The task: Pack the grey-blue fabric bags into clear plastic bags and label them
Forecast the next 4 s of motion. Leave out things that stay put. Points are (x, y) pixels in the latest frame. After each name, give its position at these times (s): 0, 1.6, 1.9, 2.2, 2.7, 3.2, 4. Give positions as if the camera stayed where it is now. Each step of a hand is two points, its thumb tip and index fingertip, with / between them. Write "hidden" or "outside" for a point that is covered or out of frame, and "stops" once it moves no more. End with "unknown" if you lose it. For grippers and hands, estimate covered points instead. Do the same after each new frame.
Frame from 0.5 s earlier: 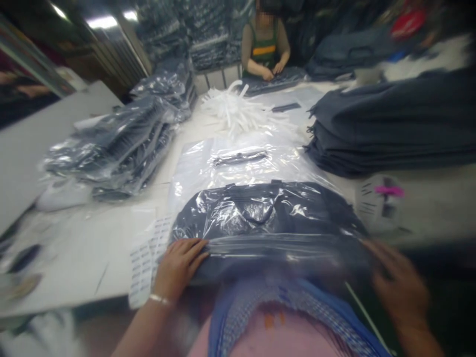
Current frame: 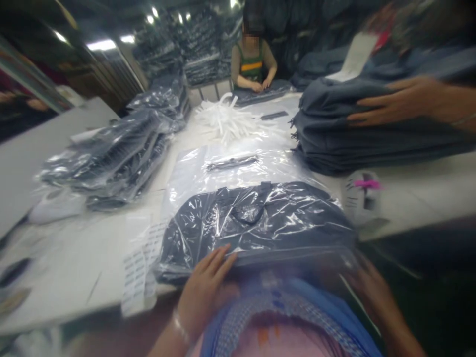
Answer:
grey-blue fabric bag: (257, 230) (230, 171) (237, 184) (240, 209) (237, 210) (240, 200) (246, 197)
clear plastic bag: (257, 226) (233, 166) (240, 183) (242, 209) (241, 212) (245, 210) (248, 206)
left hand: (235, 283)/(235, 255) (207, 171)/(192, 161) (214, 189)/(208, 174) (230, 230)/(238, 209) (253, 230)/(270, 215) (251, 226)/(263, 210) (156, 235)/(161, 232)
right hand: (349, 259)/(350, 251) (266, 186)/(264, 184) (263, 205)/(261, 206) (272, 229)/(270, 222) (269, 237)/(265, 229) (268, 272)/(264, 279) (199, 223)/(196, 225)

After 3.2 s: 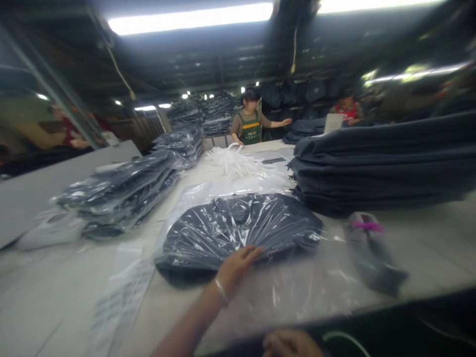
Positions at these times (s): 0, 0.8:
left hand: (250, 266)/(263, 247) (145, 269)/(151, 267)
right hand: (269, 331)/(264, 344) (194, 258)/(191, 260)

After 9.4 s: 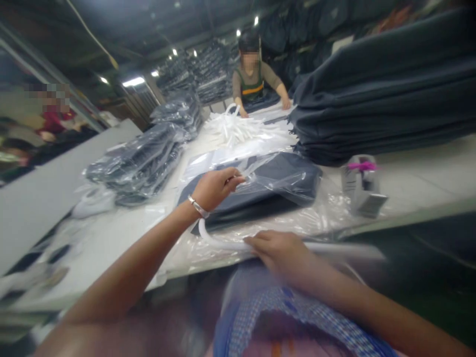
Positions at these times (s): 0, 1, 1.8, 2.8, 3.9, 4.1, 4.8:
clear plastic bag: (257, 200) (247, 201) (254, 199) (254, 199) (241, 206) (239, 206) (245, 205)
left hand: (244, 182)/(239, 185) (249, 226)/(258, 226) (259, 236)/(263, 232) (159, 257)/(158, 248) unknown
right hand: (258, 250)/(247, 242) (246, 218)/(243, 214) (254, 199)/(249, 186) (256, 207)/(249, 195) (354, 218)/(364, 210) (372, 216)/(374, 217) (351, 230)/(351, 230)

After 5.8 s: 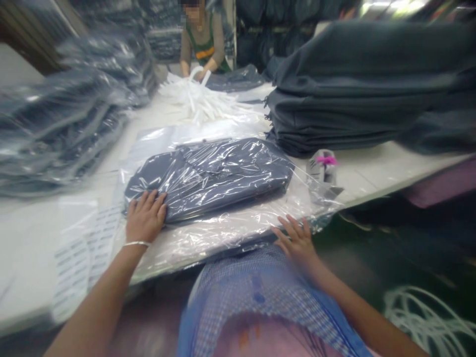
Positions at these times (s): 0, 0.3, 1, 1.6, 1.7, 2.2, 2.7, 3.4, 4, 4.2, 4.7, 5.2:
clear plastic bag: (218, 198) (218, 198) (217, 184) (224, 181) (224, 181) (227, 183) (223, 179) (221, 182) (220, 181) (221, 181) (212, 187) (209, 189)
left hand: (164, 207)/(165, 194) (165, 208)/(166, 195) (163, 214)/(161, 200) (130, 216)/(141, 211) (137, 203)/(143, 203) (170, 222)/(161, 211) (158, 216)/(159, 216) (164, 201)/(163, 206) (155, 197)/(156, 196) (190, 197)/(192, 194) (225, 197)/(226, 189) (225, 200)/(225, 188)
right hand: (282, 241)/(273, 232) (273, 226)/(261, 229) (244, 180)/(245, 184) (244, 180)/(246, 183) (244, 181)/(246, 183) (244, 182)/(247, 184) (244, 180)/(246, 183) (241, 179)/(247, 182) (241, 181)/(247, 182) (240, 181)/(247, 182) (267, 181)/(264, 178) (281, 167)/(288, 169)

